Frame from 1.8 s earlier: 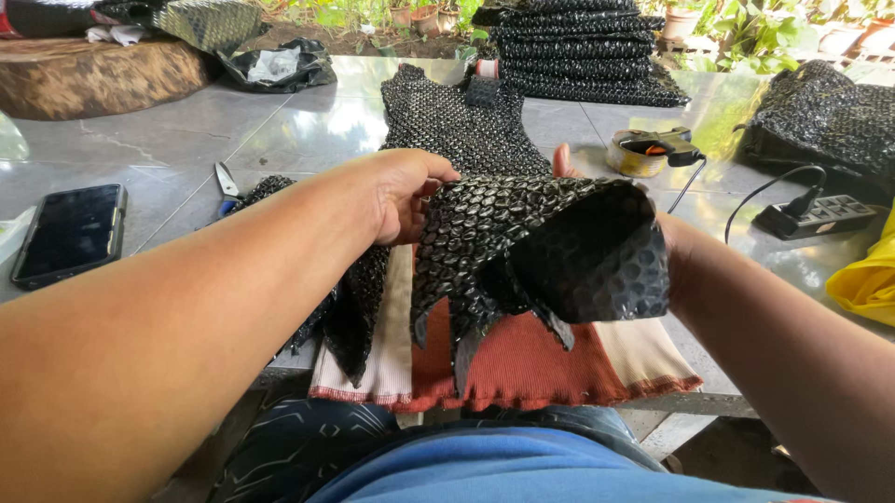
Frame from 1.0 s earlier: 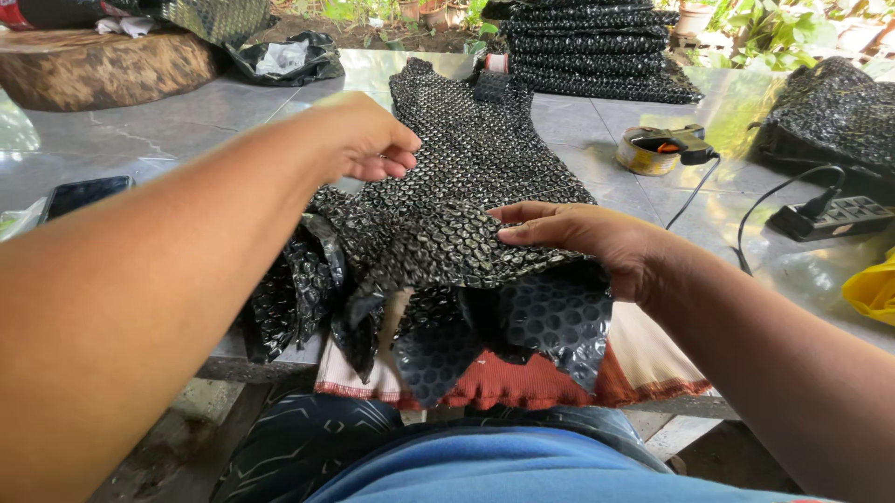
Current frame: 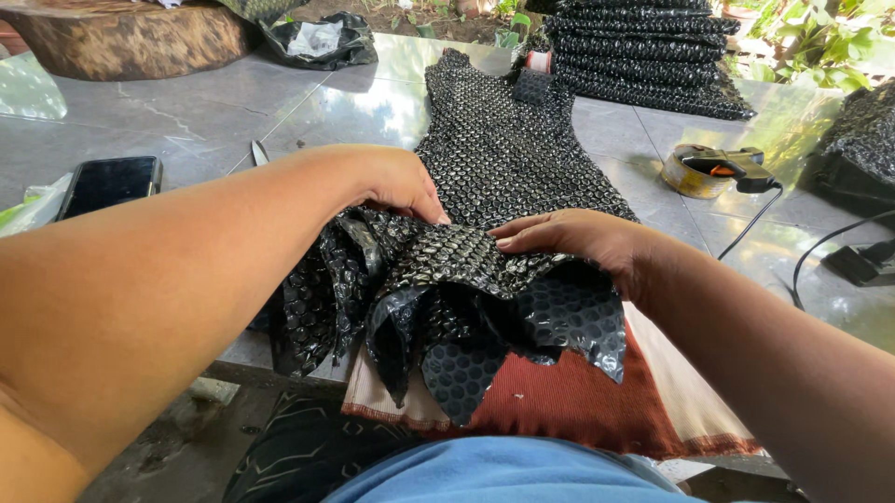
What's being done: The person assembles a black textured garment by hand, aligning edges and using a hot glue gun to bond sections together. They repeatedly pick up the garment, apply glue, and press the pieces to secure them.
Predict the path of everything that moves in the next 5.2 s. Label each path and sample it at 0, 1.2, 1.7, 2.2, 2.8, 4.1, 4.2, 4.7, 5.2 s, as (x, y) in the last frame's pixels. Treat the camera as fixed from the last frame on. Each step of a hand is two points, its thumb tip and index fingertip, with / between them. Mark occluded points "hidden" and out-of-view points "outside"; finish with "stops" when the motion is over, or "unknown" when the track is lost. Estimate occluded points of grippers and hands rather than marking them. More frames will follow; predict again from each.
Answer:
black bubble wrap cone with jagged edge: (482, 291) (494, 296) (482, 317) (475, 318) (480, 331) (498, 286) (498, 282) (492, 304) (493, 302)
left hand: (443, 225)/(440, 221) (433, 221)/(433, 214) (435, 236)/(429, 228) (427, 197)/(435, 199) (473, 284)/(456, 250) (460, 222)/(444, 189) (444, 215)/(451, 191) (469, 257)/(451, 182) (469, 260)/(449, 179)
right hand: (508, 247)/(488, 242) (528, 271)/(512, 281) (495, 282)/(453, 246) (494, 288)/(453, 255) (493, 283)/(467, 259) (569, 180)/(577, 218) (552, 188)/(565, 214) (464, 233)/(456, 222) (504, 183)/(502, 192)

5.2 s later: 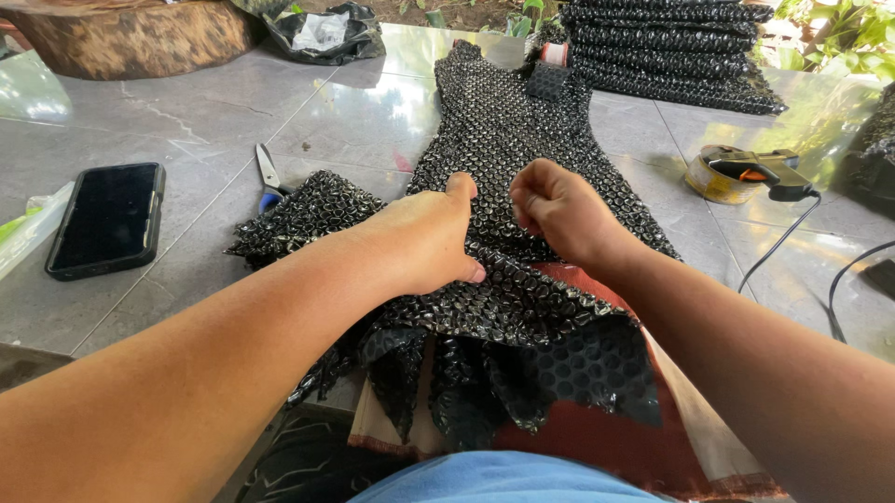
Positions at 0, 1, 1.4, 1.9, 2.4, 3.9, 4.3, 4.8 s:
black bubble wrap cone with jagged edge: (503, 321) (496, 324) (492, 320) (482, 320) (488, 312) (491, 320) (483, 319) (488, 329)
left hand: (478, 277)/(458, 188) (471, 281)/(453, 195) (471, 278)/(457, 199) (466, 279)/(453, 195) (469, 276)/(459, 198) (469, 275)/(460, 201) stops
right hand: (516, 191)/(514, 200) outside (787, 235)/(778, 233) (670, 247)/(679, 248) outside (758, 361)/(842, 353) (662, 336)/(670, 300) (644, 309)/(665, 280)

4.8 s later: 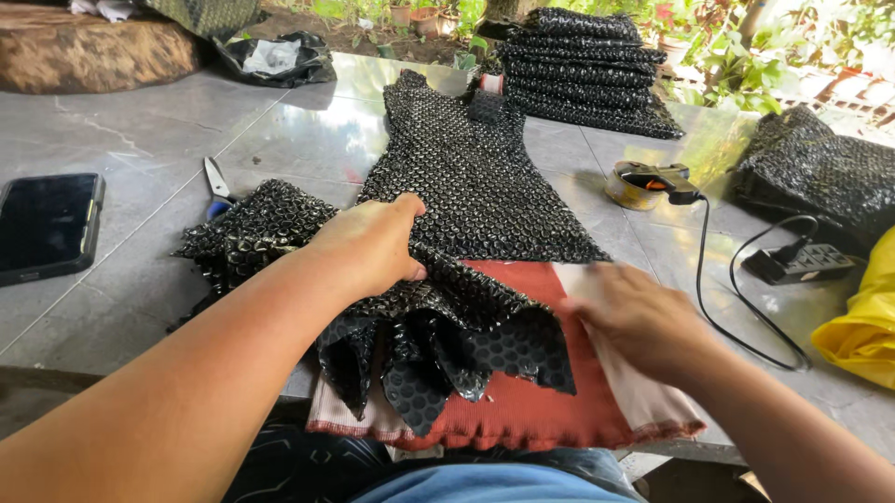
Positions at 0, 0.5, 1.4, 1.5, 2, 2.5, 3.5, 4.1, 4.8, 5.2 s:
black bubble wrap cone with jagged edge: (441, 319) (441, 312) (452, 306) (452, 305) (444, 309) (450, 307) (446, 316) (454, 316) (446, 314) (485, 330)
left hand: (421, 275)/(411, 209) (420, 274)/(409, 211) (425, 276)/(419, 219) (426, 275)/(419, 220) (422, 277)/(415, 225) (422, 276)/(415, 224) (420, 275)/(415, 223) (422, 261)/(419, 207) (416, 262)/(409, 207) (465, 209)/(450, 191)
right hand: (576, 297)/(593, 274) (613, 286)/(646, 275) (626, 249)/(642, 238) (592, 249)/(602, 222) (640, 319)/(678, 288) (640, 255)/(653, 234) (684, 336)/(684, 335) outside (758, 439)/(767, 476) (810, 377)/(770, 428)

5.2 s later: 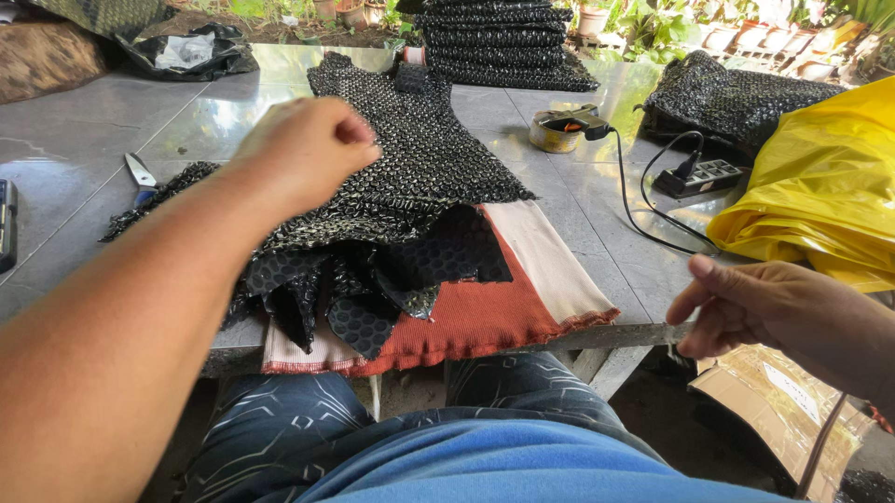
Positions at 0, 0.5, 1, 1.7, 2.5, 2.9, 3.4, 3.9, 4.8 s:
black bubble wrap cone with jagged edge: (371, 251) (371, 251) (371, 251) (371, 251) (371, 251) (371, 251) (371, 251) (371, 251) (346, 262)
left hand: (384, 158)/(369, 146) (679, 309)/(677, 295) (668, 290)/(645, 306) (693, 270)/(686, 286) (695, 283)/(690, 295) (675, 264)/(657, 290) (663, 242)/(647, 264) (453, 107)/(458, 142) (343, 216)/(326, 194)
right hand: (708, 262)/(687, 316) (777, 208)/(693, 282) (807, 244)/(787, 246) (756, 239)/(740, 257) (716, 281)/(714, 282) (699, 303)/(703, 323) (688, 346)/(721, 356) (563, 210)/(575, 233) (365, 239)/(347, 213)

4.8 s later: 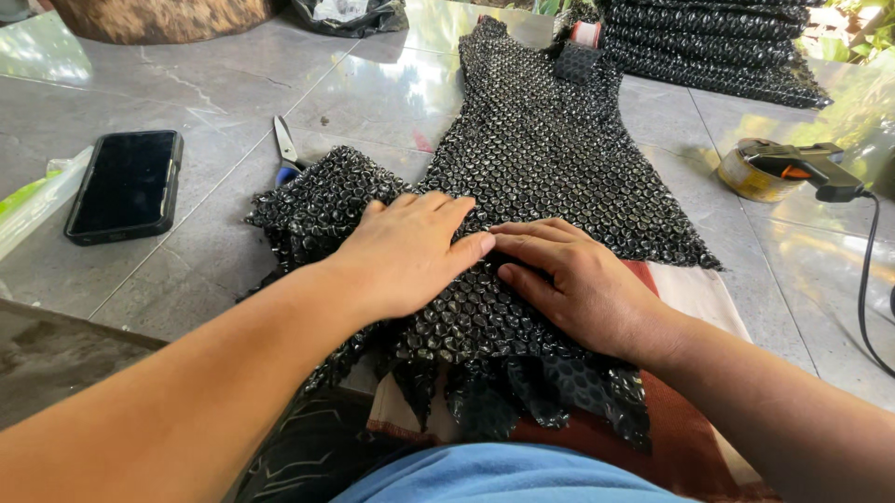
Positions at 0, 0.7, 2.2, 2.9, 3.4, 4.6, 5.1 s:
black bubble wrap cone with jagged edge: (489, 324) (499, 321) (487, 331) (553, 288) (604, 263) (507, 262) (510, 262)
black hot glue gun with orange trigger: (808, 166) (808, 166) (808, 166) (808, 166) (797, 160) (713, 111) (705, 114)
left hand: (482, 242)/(463, 205) (464, 168)/(455, 181) (454, 201)/(451, 196) (546, 153)/(520, 187) (552, 170)/(575, 171) (440, 231)/(463, 226) (439, 238)/(461, 230)
right hand: (503, 277)/(487, 240) (508, 276)/(492, 241) (514, 297)/(500, 255) (590, 253)/(581, 203) (823, 142)/(857, 142) (742, 98)/(697, 132) (730, 99)/(691, 133)

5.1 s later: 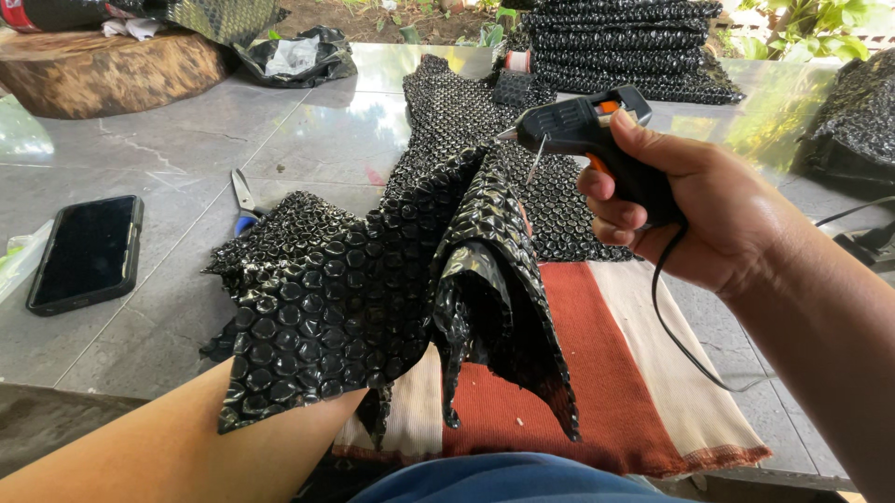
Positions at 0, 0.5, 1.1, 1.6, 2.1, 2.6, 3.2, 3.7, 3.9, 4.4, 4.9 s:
black bubble wrap cone with jagged edge: (445, 286) (446, 289) (467, 292) (460, 294) (455, 294) (437, 288) (437, 292) (449, 298) (464, 294) (500, 324) (464, 327)
black hot glue gun with orange trigger: (598, 133) (599, 131) (621, 111) (622, 109) (591, 133) (587, 133) (622, 125) (724, 164) stops
left hand: (385, 269)/(406, 259) (383, 276)/(402, 264) (379, 284)/(399, 270) (379, 285)/(398, 269) (371, 280)/(389, 262) (371, 281)/(390, 261) (392, 232)/(405, 215) (418, 171)/(421, 164) (419, 185)/(420, 178) (454, 224)/(434, 218) (383, 225)/(389, 231)
right hand: (620, 117)/(595, 149) (620, 117)/(587, 151) (643, 96)/(630, 140) (646, 85)/(627, 136) (623, 108)/(596, 155) (622, 111)/(611, 149) (647, 116)/(624, 141) (753, 148)/(746, 161) (760, 127)/(801, 124) (499, 249)/(508, 239) (465, 270)/(459, 260)

